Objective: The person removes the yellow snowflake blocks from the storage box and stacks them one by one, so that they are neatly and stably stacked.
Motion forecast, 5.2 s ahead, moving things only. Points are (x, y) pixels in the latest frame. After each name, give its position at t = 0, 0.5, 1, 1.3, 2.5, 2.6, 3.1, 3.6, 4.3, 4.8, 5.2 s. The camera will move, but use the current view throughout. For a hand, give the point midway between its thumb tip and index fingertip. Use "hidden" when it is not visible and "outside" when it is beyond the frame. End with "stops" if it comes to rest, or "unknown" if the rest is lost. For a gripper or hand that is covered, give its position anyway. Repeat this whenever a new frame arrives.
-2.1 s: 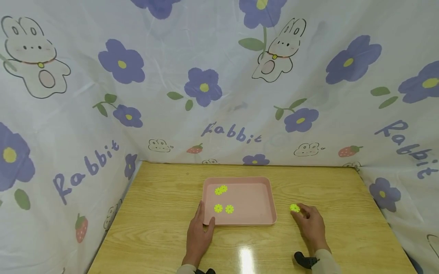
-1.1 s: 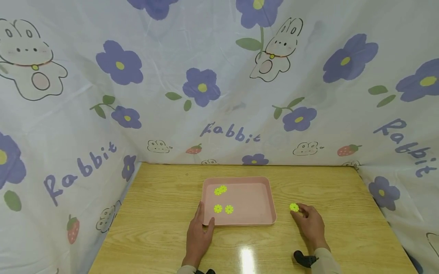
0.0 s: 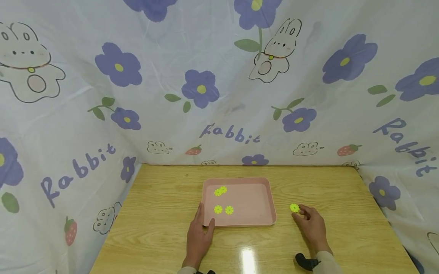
right hand: (288, 208) (291, 210) (286, 224) (286, 225) (269, 212) (265, 209) (239, 201) (223, 204) (221, 211) stops

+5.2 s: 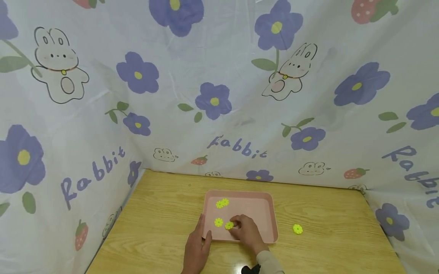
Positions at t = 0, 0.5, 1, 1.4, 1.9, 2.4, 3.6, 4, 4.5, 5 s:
yellow snowflake block: (230, 225) (228, 226) (230, 225) (229, 226) (229, 226) (229, 226) (229, 224) (234, 221) (241, 220) (244, 217)
right hand: (224, 224) (221, 225) (223, 225) (222, 224) (221, 225) (222, 225) (222, 224) (226, 221) (234, 218) (236, 216)

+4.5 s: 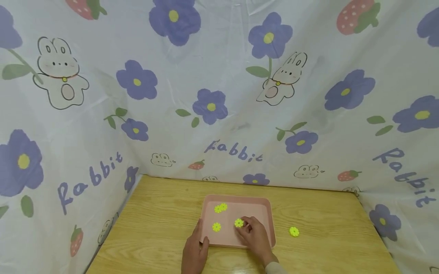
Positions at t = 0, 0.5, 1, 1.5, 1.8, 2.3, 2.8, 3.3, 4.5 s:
yellow snowflake block: (239, 223) (242, 220) (255, 218) (272, 219) (285, 220) (300, 229) (297, 227) stops
right hand: (231, 222) (234, 219) (247, 217) (263, 218) (277, 219) (293, 227) (289, 226) stops

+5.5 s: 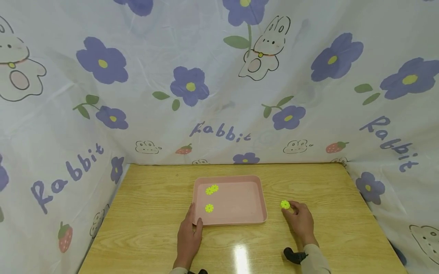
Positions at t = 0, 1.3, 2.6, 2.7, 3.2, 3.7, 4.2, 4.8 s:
yellow snowflake block: (209, 208) (209, 208) (209, 208) (209, 209) (211, 209) (217, 210) (222, 209) (223, 211)
right hand: (278, 204) (254, 190) (202, 208) (202, 208) (203, 209) (211, 209) (215, 209) (216, 211)

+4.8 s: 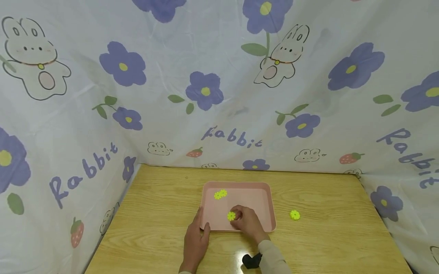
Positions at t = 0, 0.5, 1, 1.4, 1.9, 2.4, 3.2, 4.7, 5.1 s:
yellow snowflake block: (231, 216) (232, 215) (232, 215) (231, 214) (233, 211) (242, 210) (263, 206) (296, 212) (296, 212)
right hand: (224, 216) (225, 215) (225, 215) (224, 213) (226, 209) (235, 209) (255, 206) (289, 211) (288, 210)

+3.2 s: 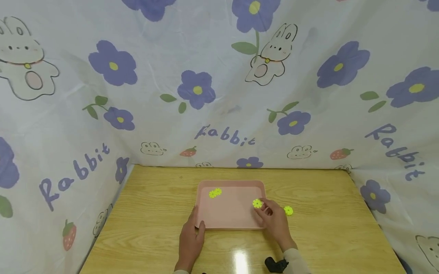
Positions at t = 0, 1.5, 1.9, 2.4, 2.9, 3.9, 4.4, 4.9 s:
yellow snowflake block: (257, 203) (289, 208) stops
right hand: (249, 203) (282, 207) (282, 207) (282, 207) (282, 208) (282, 210) (283, 211) (278, 204)

